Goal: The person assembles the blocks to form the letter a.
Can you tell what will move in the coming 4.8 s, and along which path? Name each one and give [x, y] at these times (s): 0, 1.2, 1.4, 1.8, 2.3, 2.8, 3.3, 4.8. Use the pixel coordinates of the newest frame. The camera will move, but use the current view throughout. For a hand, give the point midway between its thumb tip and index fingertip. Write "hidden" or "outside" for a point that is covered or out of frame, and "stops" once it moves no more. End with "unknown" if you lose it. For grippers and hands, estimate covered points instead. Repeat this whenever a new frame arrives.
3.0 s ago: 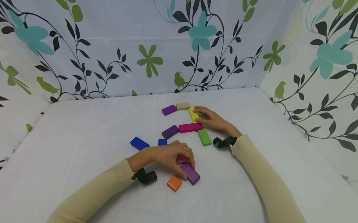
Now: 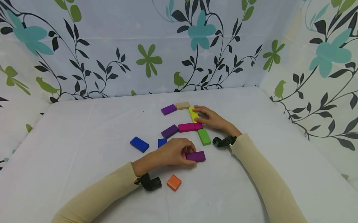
left hand: [192, 158] [186, 160] [181, 159] [178, 159] [180, 159] [182, 160] [179, 155] [143, 148]

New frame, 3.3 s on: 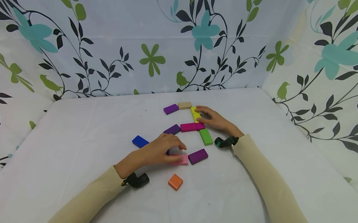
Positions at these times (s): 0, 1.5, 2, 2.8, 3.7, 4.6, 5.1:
blue rectangular block: [141, 142] [141, 143] [141, 143] [141, 143] [150, 140] [176, 132] [189, 135]
left hand: [181, 155] [146, 147] [142, 145] [143, 144] [151, 140] [176, 134] [190, 138]

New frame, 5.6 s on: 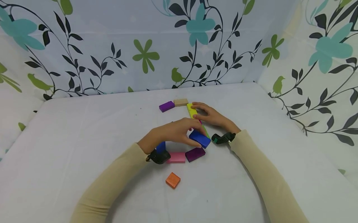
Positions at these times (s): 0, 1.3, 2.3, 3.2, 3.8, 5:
blue rectangular block: [200, 139] [218, 154] [217, 157] stops
left hand: [199, 142] [216, 155] [213, 156] [201, 160] [189, 165] [173, 184]

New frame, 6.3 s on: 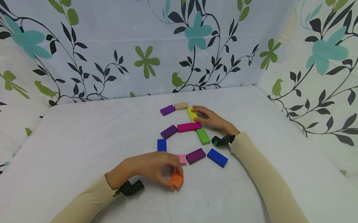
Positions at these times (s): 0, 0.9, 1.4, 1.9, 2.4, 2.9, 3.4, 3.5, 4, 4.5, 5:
orange square block: [176, 181] [191, 169] [201, 163] [205, 154] [207, 149] [207, 145] [208, 145] [207, 147] stops
left hand: [175, 182] [190, 172] [199, 166] [202, 156] [206, 151] [206, 146] [206, 147] [206, 148] [205, 149] [202, 153] [201, 154]

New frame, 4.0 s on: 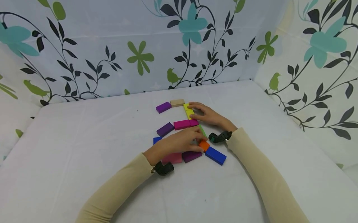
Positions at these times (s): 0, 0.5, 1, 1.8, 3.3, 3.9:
left hand: [201, 147] [198, 150] [197, 152] [187, 155] [193, 152] unknown

